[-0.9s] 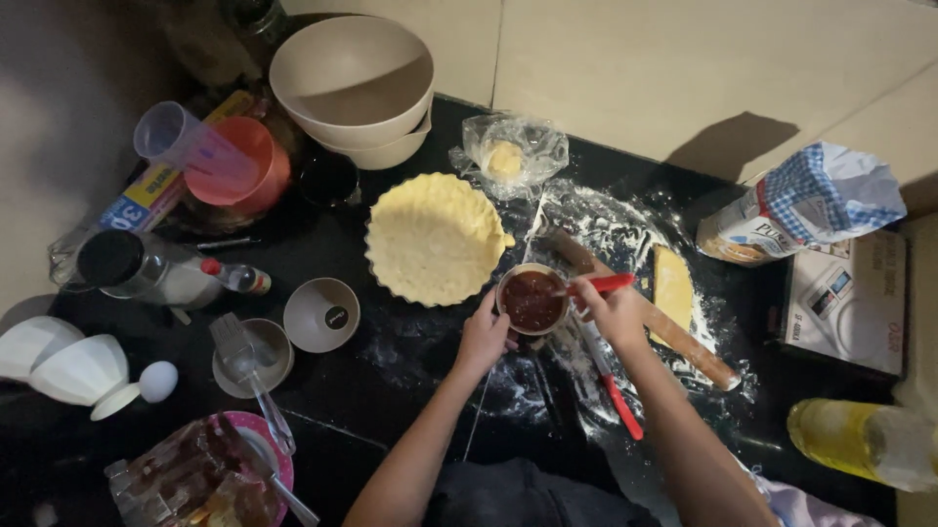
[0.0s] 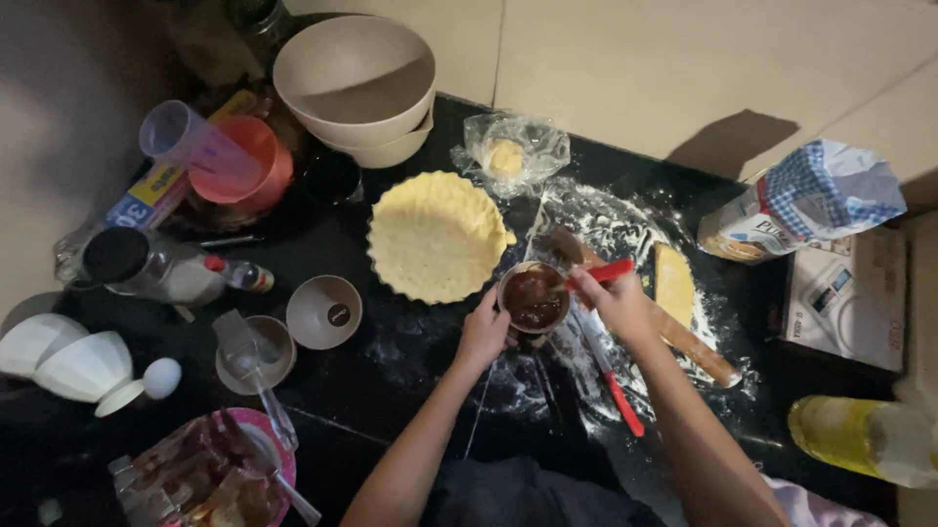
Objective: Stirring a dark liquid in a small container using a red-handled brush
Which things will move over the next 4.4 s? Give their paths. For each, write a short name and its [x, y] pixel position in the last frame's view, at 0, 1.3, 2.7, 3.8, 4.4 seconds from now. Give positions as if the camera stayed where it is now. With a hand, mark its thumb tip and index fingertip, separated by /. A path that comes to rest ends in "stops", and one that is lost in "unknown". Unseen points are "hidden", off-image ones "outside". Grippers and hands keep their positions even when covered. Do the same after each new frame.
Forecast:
right hand: [579, 277]/[576, 281] [583, 274]/[583, 277] [580, 273]/[587, 296] stops

